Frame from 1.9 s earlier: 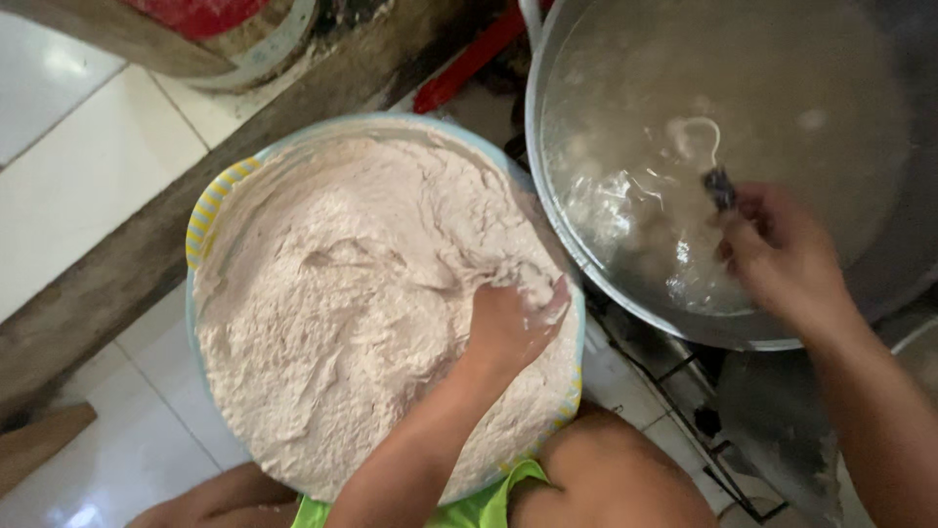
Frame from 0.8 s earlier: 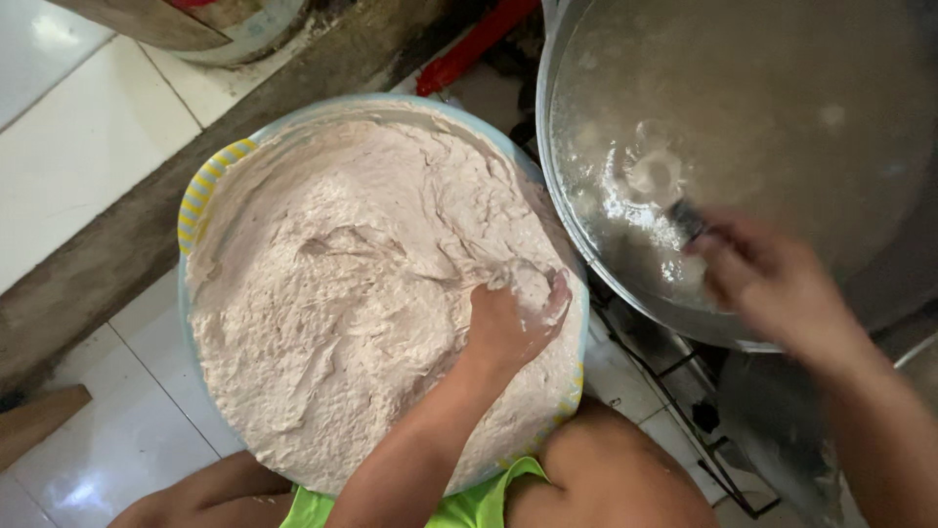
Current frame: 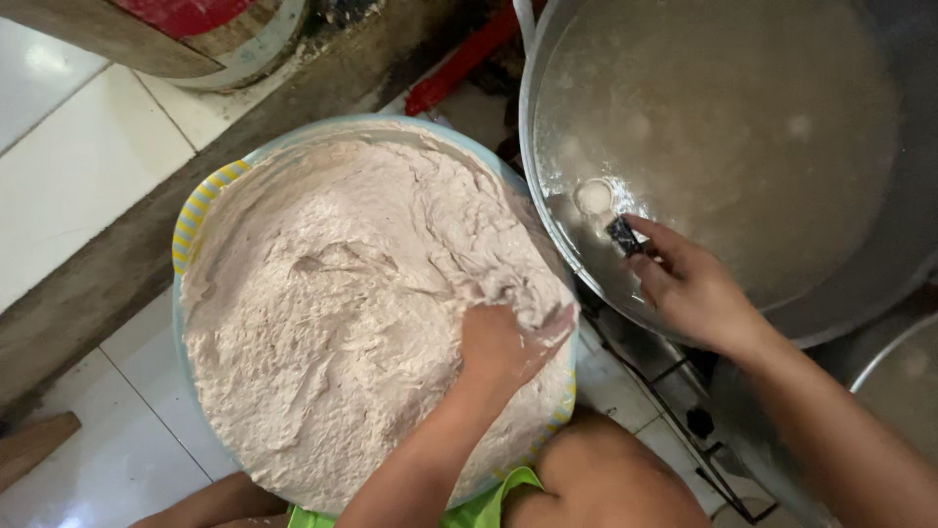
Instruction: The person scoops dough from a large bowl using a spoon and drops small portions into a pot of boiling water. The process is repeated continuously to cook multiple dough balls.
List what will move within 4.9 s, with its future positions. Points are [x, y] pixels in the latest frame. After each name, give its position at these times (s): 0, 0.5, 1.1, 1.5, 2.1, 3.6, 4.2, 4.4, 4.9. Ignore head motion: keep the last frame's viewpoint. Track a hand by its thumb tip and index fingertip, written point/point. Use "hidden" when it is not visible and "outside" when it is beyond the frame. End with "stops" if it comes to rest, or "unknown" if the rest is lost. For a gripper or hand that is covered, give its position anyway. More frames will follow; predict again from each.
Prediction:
white measuring spoon with black handle: [614, 226] [575, 315] [639, 175] [669, 152] [575, 313] [733, 227] [772, 230] [812, 215] [736, 239]
left hand: [566, 316]/[543, 317] [551, 319]/[543, 301] [551, 348]/[511, 335] [561, 307]/[539, 310] [556, 303]/[542, 292] [533, 353]/[495, 305] [487, 466]/[453, 415] [569, 375]/[516, 302] [534, 281]/[473, 293]
right hand: [637, 266]/[627, 224] [611, 352]/[594, 312] [649, 215]/[646, 182] [679, 200]/[689, 167] [608, 344]/[591, 306] [739, 271]/[748, 235] [787, 267]/[790, 238] [817, 257]/[825, 220] [754, 281]/[761, 234]

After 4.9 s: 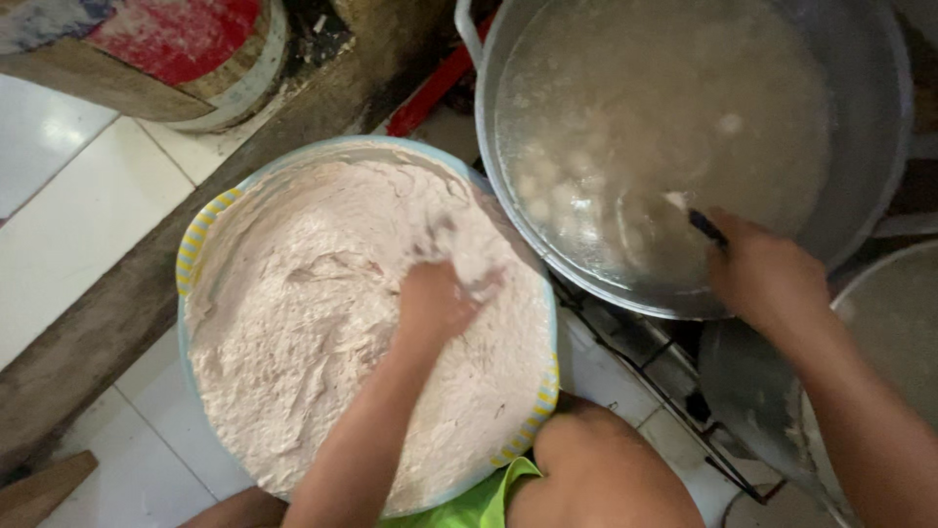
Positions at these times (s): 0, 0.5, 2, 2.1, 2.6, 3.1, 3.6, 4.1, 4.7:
white measuring spoon with black handle: [693, 216] [592, 322] [613, 314] [655, 294] [589, 331] [635, 280] [709, 218] [587, 318] [623, 259]
left hand: [510, 273]/[457, 292] [546, 323]/[536, 312] [555, 314]/[527, 315] [558, 316]/[516, 328] [558, 331]/[547, 323] [540, 317]/[488, 327] [544, 311]/[514, 313] [551, 323]/[537, 315] [550, 311]/[532, 311]
right hand: [714, 253]/[716, 210] [624, 356]/[610, 327] [639, 351]/[627, 310] [671, 337]/[675, 293] [623, 368]/[609, 331] [659, 308]/[644, 288] [721, 253]/[727, 215] [613, 354]/[604, 320] [643, 296]/[638, 253]

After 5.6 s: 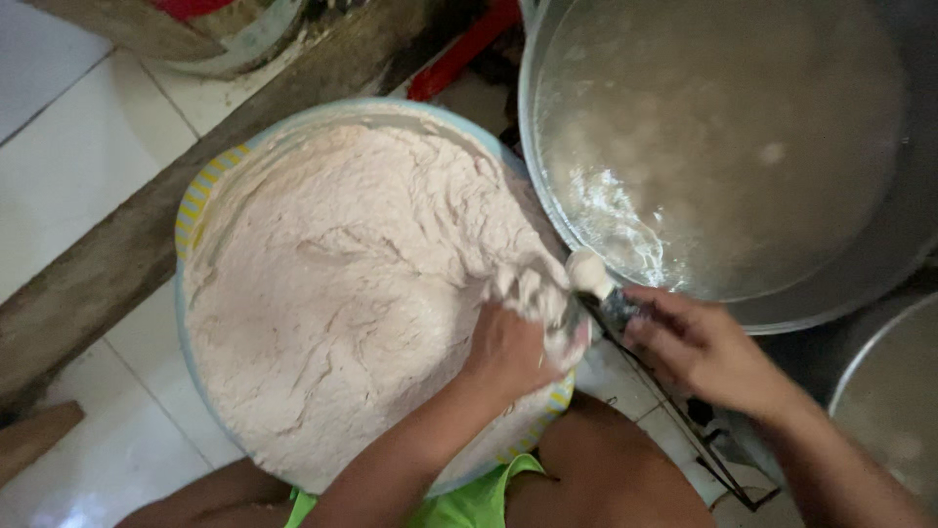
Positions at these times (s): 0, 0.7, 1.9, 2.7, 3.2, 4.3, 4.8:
white measuring spoon with black handle: [608, 296] [715, 169] [700, 222] [587, 284] [692, 135] [672, 206] [592, 287]
left hand: [575, 333]/[543, 321] [569, 309]/[545, 313] [576, 310]/[563, 313] [508, 294]/[492, 287] [491, 283]/[457, 309] [569, 287]/[527, 302] [562, 287]/[547, 279]
right hand: [636, 328]/[622, 301] [724, 213]/[742, 183] [719, 259]/[722, 220] [626, 307]/[604, 288] [696, 170]/[707, 139] [691, 252]/[688, 209] [631, 324]/[616, 284]

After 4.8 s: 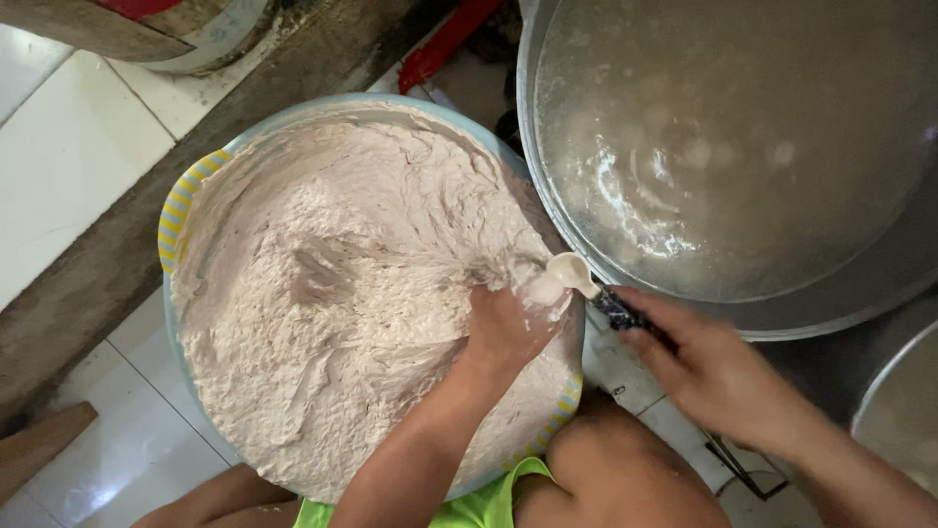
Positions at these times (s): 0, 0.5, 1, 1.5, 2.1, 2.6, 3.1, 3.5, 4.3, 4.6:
white measuring spoon with black handle: [598, 295] [669, 201] [617, 281] [595, 254] [634, 217] [596, 294] [772, 204] [672, 289] [748, 276] [628, 329]
left hand: [566, 291]/[551, 282] [575, 295]/[533, 312] [569, 281]/[550, 269] [567, 286]/[535, 282] [562, 274]/[551, 262] [558, 295]/[527, 287] [561, 318]/[504, 320] [574, 304]/[572, 301] [579, 324]/[541, 327] [580, 325]/[572, 316]
right hand: [639, 334]/[623, 291] [687, 258]/[675, 209] [656, 316]/[643, 276] [625, 283]/[609, 252] [660, 248]/[652, 217] [636, 325]/[619, 297] [794, 241]/[811, 211] [711, 333]/[697, 301] [761, 319]/[774, 277] [665, 373]/[654, 333]

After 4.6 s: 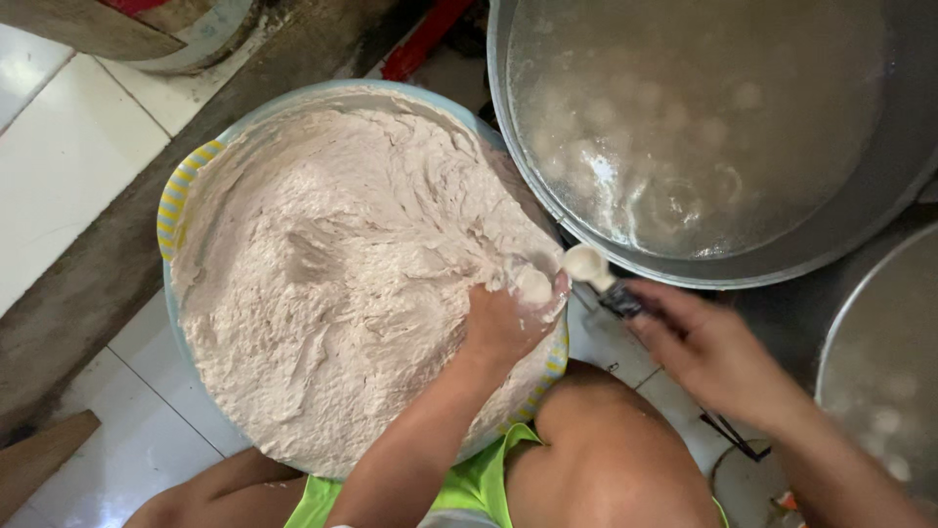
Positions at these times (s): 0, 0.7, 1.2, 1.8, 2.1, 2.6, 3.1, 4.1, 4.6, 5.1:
white measuring spoon with black handle: [610, 289] [700, 241] [604, 296] [704, 250] [622, 298] [647, 277] [647, 274] [727, 177] [853, 386] outside
left hand: [564, 287]/[556, 280] [548, 281]/[528, 299] [575, 294]/[565, 283] [579, 289]/[554, 278] [575, 300]/[575, 283] [580, 294]/[551, 292] [576, 279]/[559, 278] [535, 330]/[510, 308] [493, 354]/[463, 343] [488, 349]/[445, 327]
right hand: [646, 326]/[634, 292] [717, 286]/[725, 240] [633, 343]/[624, 295] [721, 291]/[724, 241] [657, 338]/[646, 293] [672, 320]/[665, 276] [675, 314]/[666, 282] [729, 207]/[742, 156] [839, 398]/[869, 369] outside

